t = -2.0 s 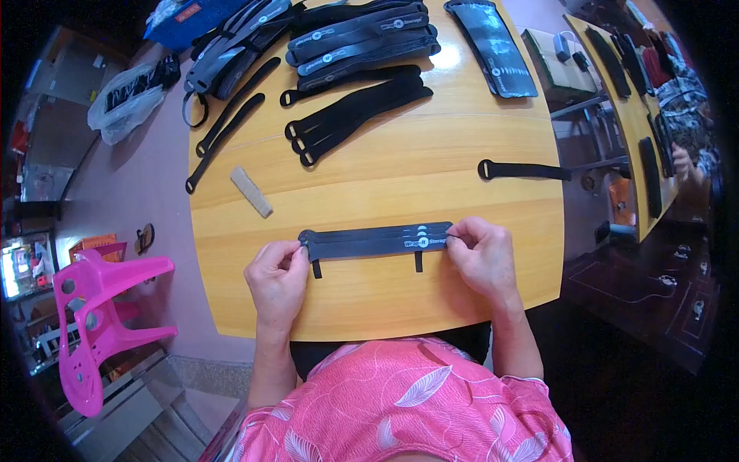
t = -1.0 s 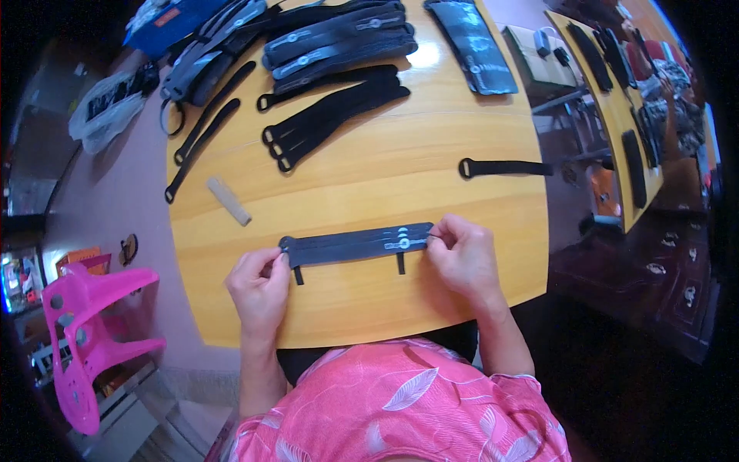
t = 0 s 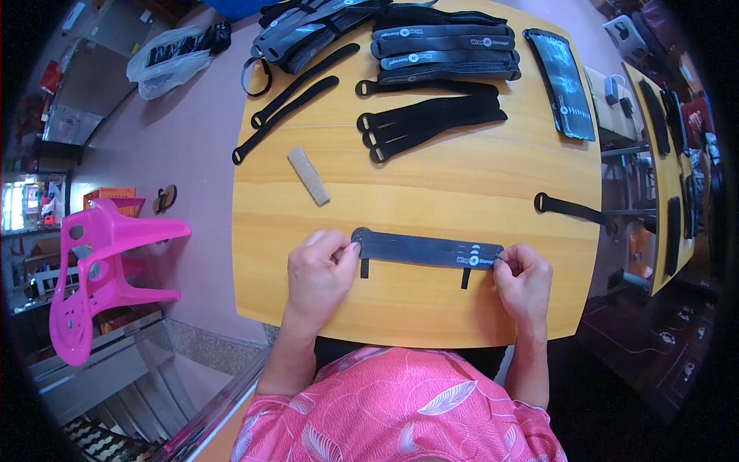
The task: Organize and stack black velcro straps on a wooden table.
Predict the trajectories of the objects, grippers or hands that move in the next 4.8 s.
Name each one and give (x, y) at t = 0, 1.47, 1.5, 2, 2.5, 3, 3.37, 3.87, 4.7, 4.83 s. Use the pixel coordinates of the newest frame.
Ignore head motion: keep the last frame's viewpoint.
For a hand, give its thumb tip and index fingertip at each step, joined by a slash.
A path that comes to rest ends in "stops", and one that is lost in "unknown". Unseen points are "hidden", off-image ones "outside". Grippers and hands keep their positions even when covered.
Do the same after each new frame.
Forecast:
black velcro strap with white logo: (573, 209) (573, 209) (573, 209) (573, 209) (573, 209) (573, 209) (573, 209) (573, 209) (494, 288) (457, 314)
left hand: (354, 247)/(348, 250) (344, 248)/(337, 243) (344, 248)/(337, 243) (345, 248)/(337, 242) (346, 246)/(335, 230) (367, 270)/(373, 239) (364, 277)/(365, 239) (356, 275)/(353, 232) (387, 318)/(390, 303) (380, 304)/(393, 290)
right hand: (502, 262)/(502, 265) (499, 263)/(498, 264) (499, 262)/(498, 264) (500, 262)/(498, 263) (499, 260)/(506, 251) (366, 273)/(378, 229) (457, 282)/(480, 227) (482, 272)/(502, 226) (501, 289)/(498, 288) (460, 303)/(459, 307)

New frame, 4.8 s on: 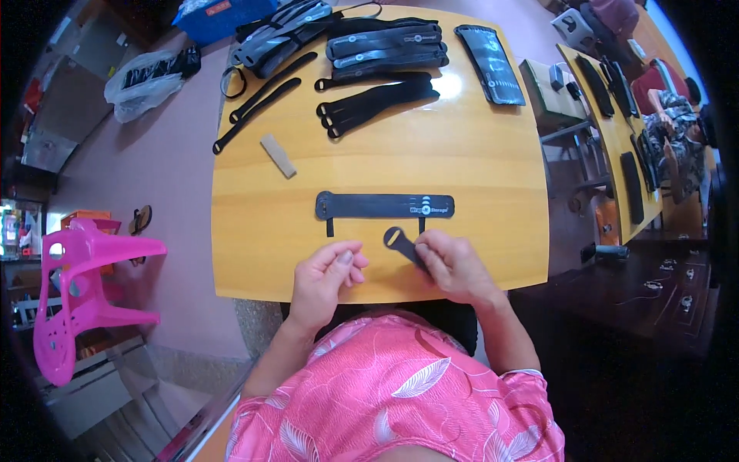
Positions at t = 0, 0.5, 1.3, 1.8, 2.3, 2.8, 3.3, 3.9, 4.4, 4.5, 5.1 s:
black velcro strap with white logo: (420, 259) (378, 262) (386, 224) stops
left hand: (349, 257)/(359, 247) (327, 249)/(329, 247) (318, 229)/(318, 225) (322, 224)/(322, 221) (320, 224)/(318, 223) (321, 221)/(320, 222) (320, 221)/(319, 224) (317, 221)/(316, 223) stops
right hand: (422, 249)/(422, 255) (429, 277)/(425, 274) (455, 222)/(447, 219) (454, 221)/(448, 221) (453, 221)/(448, 223) (454, 220)/(450, 223) (456, 221)/(451, 226) (453, 221)/(451, 225) stops

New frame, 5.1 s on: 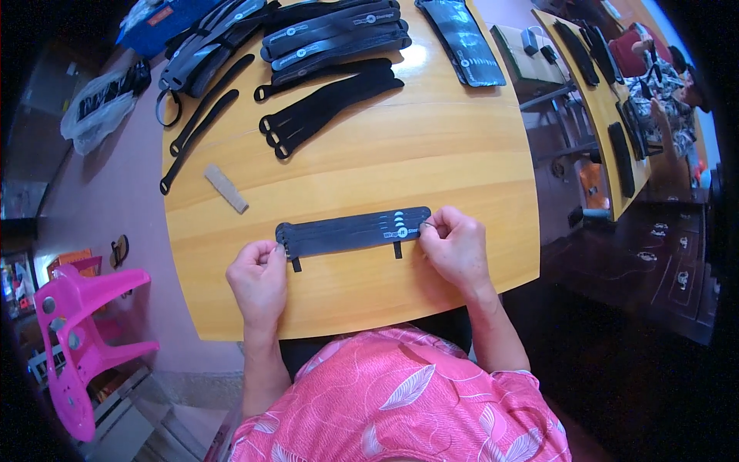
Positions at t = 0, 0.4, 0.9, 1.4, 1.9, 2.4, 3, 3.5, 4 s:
left hand: (277, 249)/(277, 250) (285, 248)/(284, 248) (282, 249)/(283, 250) (278, 248)/(278, 250) (278, 249)/(278, 249) (279, 249)/(279, 249) (279, 247)/(280, 247) (279, 244)/(277, 243) (269, 245)/(258, 245)

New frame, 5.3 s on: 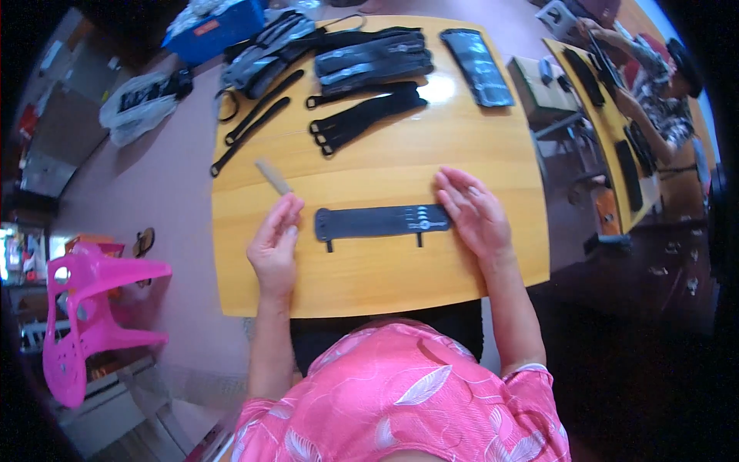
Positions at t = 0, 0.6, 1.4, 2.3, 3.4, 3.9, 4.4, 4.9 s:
black velcro strap with white logo: (371, 122) (371, 122) (371, 122) (380, 122) (428, 299) (383, 263) (384, 243) (379, 239)
left hand: (291, 230)/(285, 199) (321, 257)/(320, 233) (325, 165)/(323, 147) (338, 167)/(338, 145) (375, 279)/(378, 272) (315, 261)/(316, 259) (319, 245)/(319, 243) (315, 243)/(315, 242)
right hand: (472, 192)/(452, 171) (427, 258)/(428, 219) outside (360, 156)/(362, 158) (408, 286)/(406, 279) (447, 268)/(443, 264) (451, 239)/(452, 237) (446, 235)/(447, 234)

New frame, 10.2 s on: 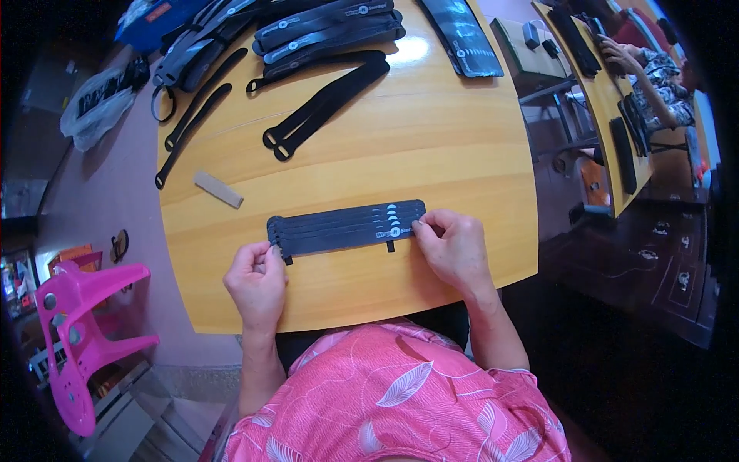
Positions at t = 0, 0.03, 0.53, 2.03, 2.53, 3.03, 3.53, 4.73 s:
right hand: (419, 223)/(423, 224) (419, 223)/(423, 224) (423, 224)/(427, 227) (421, 223)/(425, 227) (421, 222)/(424, 225) (419, 222)/(425, 227) (422, 228)/(433, 224) (460, 175)/(429, 157)

